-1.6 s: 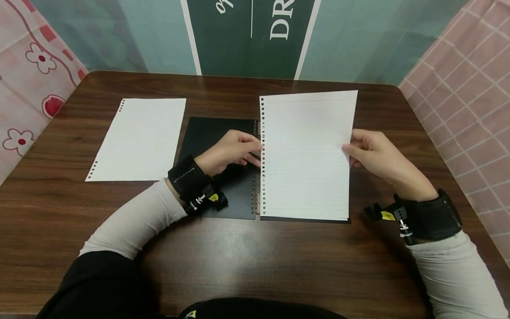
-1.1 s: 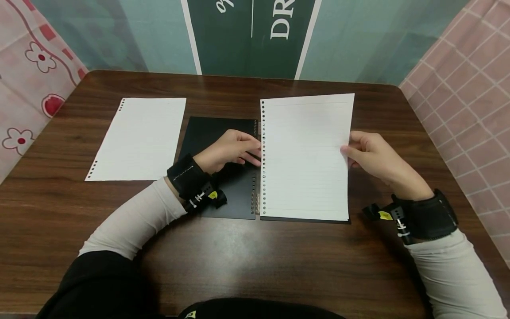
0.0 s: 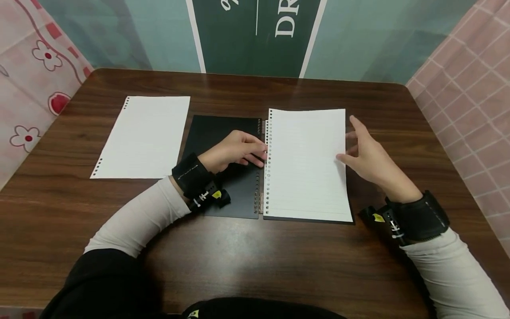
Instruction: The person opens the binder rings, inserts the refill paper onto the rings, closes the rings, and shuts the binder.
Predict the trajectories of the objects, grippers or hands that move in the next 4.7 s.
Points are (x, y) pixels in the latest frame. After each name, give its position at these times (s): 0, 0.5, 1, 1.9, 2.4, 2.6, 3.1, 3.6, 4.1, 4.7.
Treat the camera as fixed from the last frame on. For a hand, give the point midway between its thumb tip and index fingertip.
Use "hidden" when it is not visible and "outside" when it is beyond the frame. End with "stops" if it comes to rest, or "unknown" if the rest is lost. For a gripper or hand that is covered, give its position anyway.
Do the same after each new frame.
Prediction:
left hand: (272, 149) (272, 150) (272, 150) (279, 172) (278, 173) (277, 173) (278, 175) (278, 175) (278, 174) (277, 169)
right hand: (349, 137) (335, 150) (323, 168) (344, 134) (344, 130) (341, 131) (331, 132) (332, 129) (335, 130) (341, 132)

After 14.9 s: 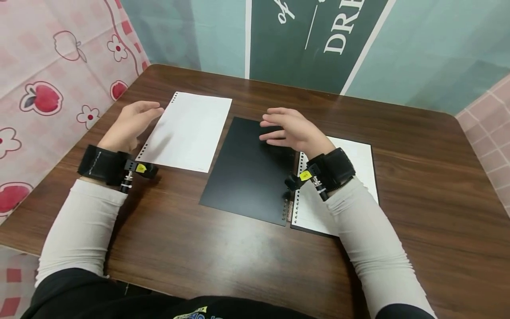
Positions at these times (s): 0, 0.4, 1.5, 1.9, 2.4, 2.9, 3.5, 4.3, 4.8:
white refill sheet with holes only near corners: (190, 129) (190, 129) (194, 132) (193, 131) (193, 122) (202, 129) (212, 133) stops
left hand: (162, 102) (167, 118) (165, 127) (158, 123) (157, 118) (166, 119) (177, 128) stops
right hand: (271, 113) (252, 116) (243, 120) (242, 122) (234, 125) (234, 126) (238, 127) (240, 126) (241, 124)

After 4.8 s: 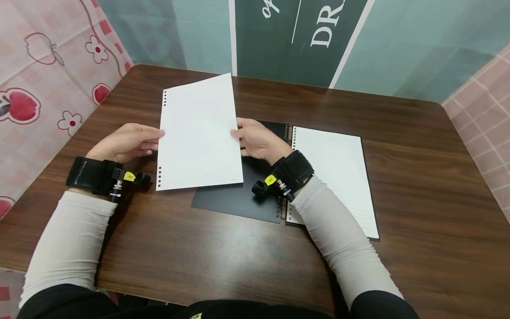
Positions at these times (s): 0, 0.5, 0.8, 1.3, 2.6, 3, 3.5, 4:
white refill sheet with holes only near corners: (200, 134) (206, 135) (208, 136) (214, 136) (240, 141) (248, 141) (260, 145) (271, 148)
left hand: (166, 134) (172, 138) (174, 139) (180, 137) (208, 138) (215, 139) (225, 144) (237, 148)
right hand: (230, 123) (236, 124) (239, 125) (244, 125) (273, 131) (281, 133) (293, 137) (307, 141)

